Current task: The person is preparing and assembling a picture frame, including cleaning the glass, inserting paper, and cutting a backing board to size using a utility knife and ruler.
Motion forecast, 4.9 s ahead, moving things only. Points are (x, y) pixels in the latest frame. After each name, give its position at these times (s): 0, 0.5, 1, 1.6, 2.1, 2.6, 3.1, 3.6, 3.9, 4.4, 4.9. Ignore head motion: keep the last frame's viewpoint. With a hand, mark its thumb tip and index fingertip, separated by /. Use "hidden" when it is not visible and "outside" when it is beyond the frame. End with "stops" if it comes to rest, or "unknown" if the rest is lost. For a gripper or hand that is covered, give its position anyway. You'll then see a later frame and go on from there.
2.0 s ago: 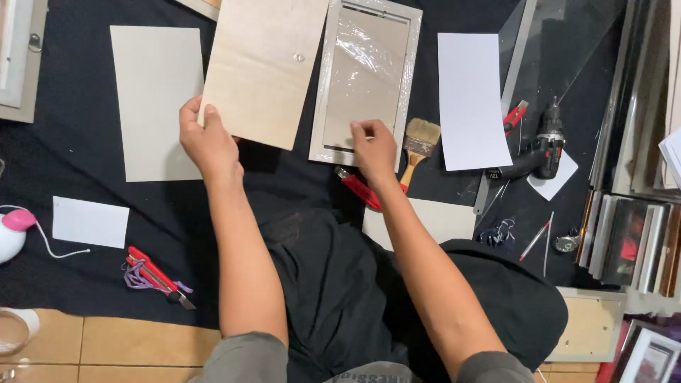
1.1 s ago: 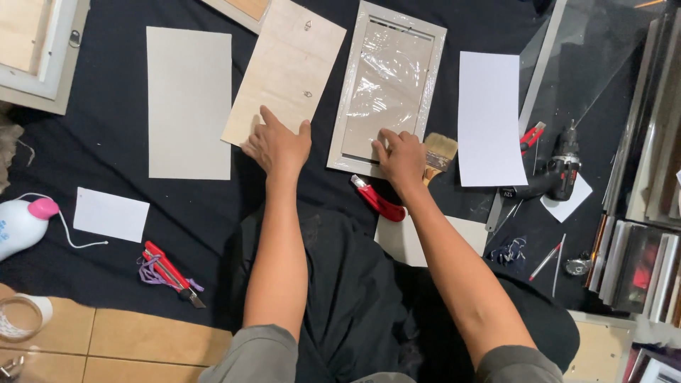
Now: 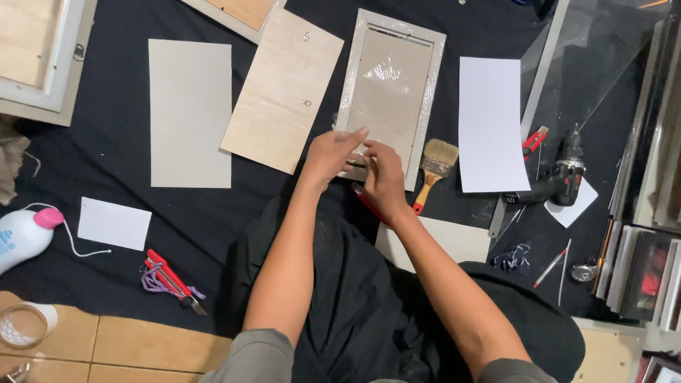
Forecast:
plywood backing board: (282, 91) (282, 91) (282, 91) (282, 91) (282, 91) (282, 91) (249, 88) (309, 58) (315, 46) outside (325, 30)
clear plastic sheet: (387, 90) (278, 88) (285, 83) (283, 80) (283, 80) (283, 80) hidden hidden hidden hidden hidden
beige cardboard insert: (387, 98) (387, 98) (387, 98) (384, 95) (386, 85) (370, 108) (299, 84) (267, 88) (265, 87) (275, 15) (275, 32)
left hand: (368, 132)/(352, 141) (282, 123)/(281, 120) (317, 129)/(296, 106) (333, 132)/(333, 135) (340, 130)/(338, 148) (326, 140)/(333, 127) (248, 123)/(213, 115) (252, 124)/(239, 119) (241, 123)/(241, 118) (255, 100)/(233, 100) (291, 116)/(271, 111)
right hand: (365, 156)/(366, 158) (364, 163)/(391, 119) (367, 163)/(392, 115) (377, 163)/(378, 122) (387, 150)/(390, 146) (400, 145)/(400, 156) (331, 130)/(338, 121) (309, 127)/(322, 115) (310, 76)/(340, 85) (318, 35)/(321, 28) (333, 51)/(352, 43)

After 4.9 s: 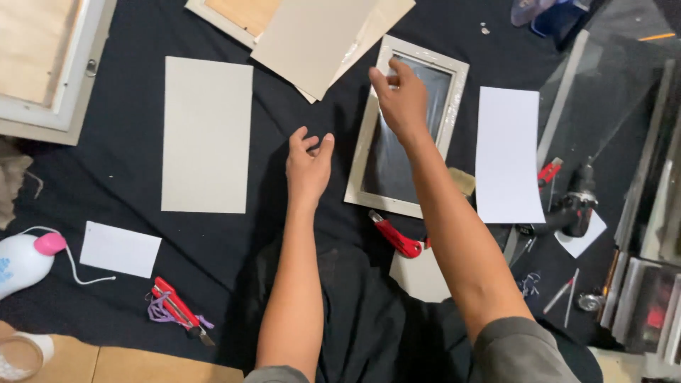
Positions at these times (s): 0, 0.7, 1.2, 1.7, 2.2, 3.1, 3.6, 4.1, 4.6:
white photo paper: (509, 155) (505, 157) (537, 135) (419, 130) (420, 129) (412, 130) (412, 125) stops
cream picture frame with glass: (406, 130) (406, 130) (406, 130) (406, 130) (406, 130) (418, 129) stops
left hand: (329, 140)/(304, 132) (360, 154)/(345, 146) (361, 155)/(349, 147) (355, 154)/(344, 146) (359, 153)/(347, 149) (357, 160)/(349, 155) stops
right hand: (375, 74)/(392, 65) (527, 201)/(550, 194) (546, 200)/(547, 195) (438, 183)/(440, 181) (435, 184)/(439, 181) (430, 186)/(440, 175) (430, 181)/(440, 171) stops

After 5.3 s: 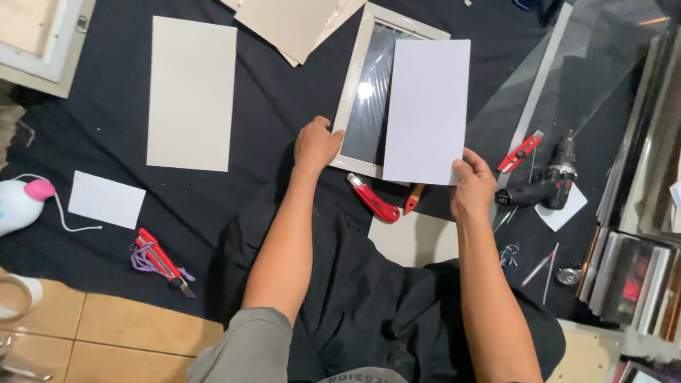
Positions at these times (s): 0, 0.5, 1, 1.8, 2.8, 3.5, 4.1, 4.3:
white photo paper: (427, 112) (415, 102) (401, 92) (404, 87) (444, 89) (491, 142) stops
cream picture frame with glass: (377, 90) (398, 95) (398, 95) (398, 95) (383, 92) (399, 106) stops
paintbrush with red-tipped handle: (414, 197) (414, 197) (414, 197) (414, 197) (414, 197) (414, 197) (482, 174) (444, 170)
left hand: (339, 133)/(325, 127) (373, 137)/(368, 118) (381, 133)/(368, 141) (377, 137)/(372, 128) (345, 137)/(333, 134) (341, 137)/(329, 131) (347, 140)/(327, 125) (349, 135)/(328, 123)
right hand: (459, 160)/(467, 149) (440, 153)/(451, 143) (442, 138)/(423, 149) (424, 150)/(426, 150) (463, 149)/(468, 142) (427, 189)/(455, 186) (473, 173)/(476, 175) (445, 167)/(442, 171)

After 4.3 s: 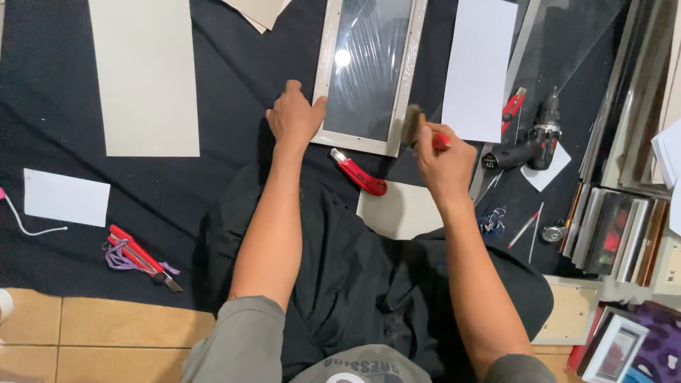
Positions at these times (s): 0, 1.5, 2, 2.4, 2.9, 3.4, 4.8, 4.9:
cream picture frame with glass: (368, 66) (364, 91) (367, 96) (368, 95) (373, 91) (356, 83) (365, 72) (366, 69)
paintbrush with red-tipped handle: (422, 131) (570, 125) (581, 120) (571, 115) (442, 124) (320, 114) (359, 71) (339, 88)
left hand: (321, 100)/(297, 88) (381, 144)/(357, 90) (372, 110)/(361, 97) (382, 147)/(367, 86) (307, 72)/(285, 55) (310, 77)/(289, 74) (303, 95)/(300, 88) (305, 96)/(303, 89)
right hand: (423, 127)/(420, 132) (478, 155)/(477, 144) (485, 155)/(484, 143) (478, 153)/(479, 137) (401, 142)/(400, 133) (355, 114)/(356, 130) (394, 105)/(389, 106) (356, 120)/(353, 115)

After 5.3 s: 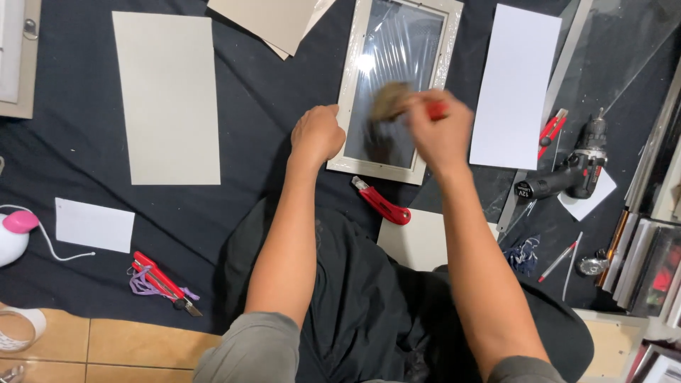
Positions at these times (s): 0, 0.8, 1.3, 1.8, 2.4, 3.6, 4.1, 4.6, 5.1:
paintbrush with red-tipped handle: (404, 104) (414, 127) (430, 115) (413, 70) (416, 41) (433, 27) (414, 3) (439, 104) (438, 143)
left hand: (328, 126)/(331, 108) (324, 134)/(327, 132) (339, 142)/(327, 124) (337, 143)/(329, 133) (336, 142)/(329, 132) (336, 141)/(328, 131) (338, 143)/(330, 130) (331, 139)/(327, 124) (326, 135)/(327, 132)
right hand: (415, 103)/(405, 103) (423, 126)/(416, 122) (433, 115)/(430, 112) (416, 69)/(413, 66) (430, 22)/(429, 25) (429, 3)/(427, 9) outside (439, 108)/(440, 108) (438, 152)/(437, 139)

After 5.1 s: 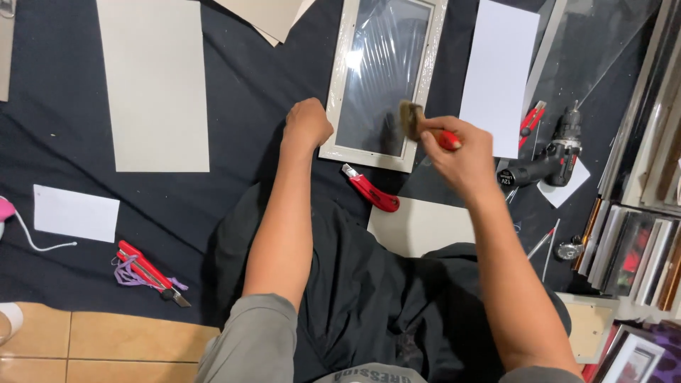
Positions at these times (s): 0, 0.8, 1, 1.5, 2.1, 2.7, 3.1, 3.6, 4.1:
paintbrush with red-tipped handle: (424, 127) (378, 126) (390, 134) (400, 106) (365, 66) outside (384, 17) (446, 199) (488, 222)
left hand: (315, 126)/(316, 124) (314, 125)/(315, 123) (315, 124)/(315, 124) (316, 126)/(315, 122) (314, 128)/(316, 125) (314, 127)/(317, 123) (315, 126)/(317, 123) (321, 124)/(317, 117) (336, 125)/(318, 119)
right hand: (424, 136)/(422, 123) (382, 137)/(379, 128) (390, 140)/(390, 134) (401, 99)/(406, 111) (385, 62)/(382, 61) outside (394, 17)/(389, 17) (464, 166)/(454, 184) (484, 197)/(490, 195)

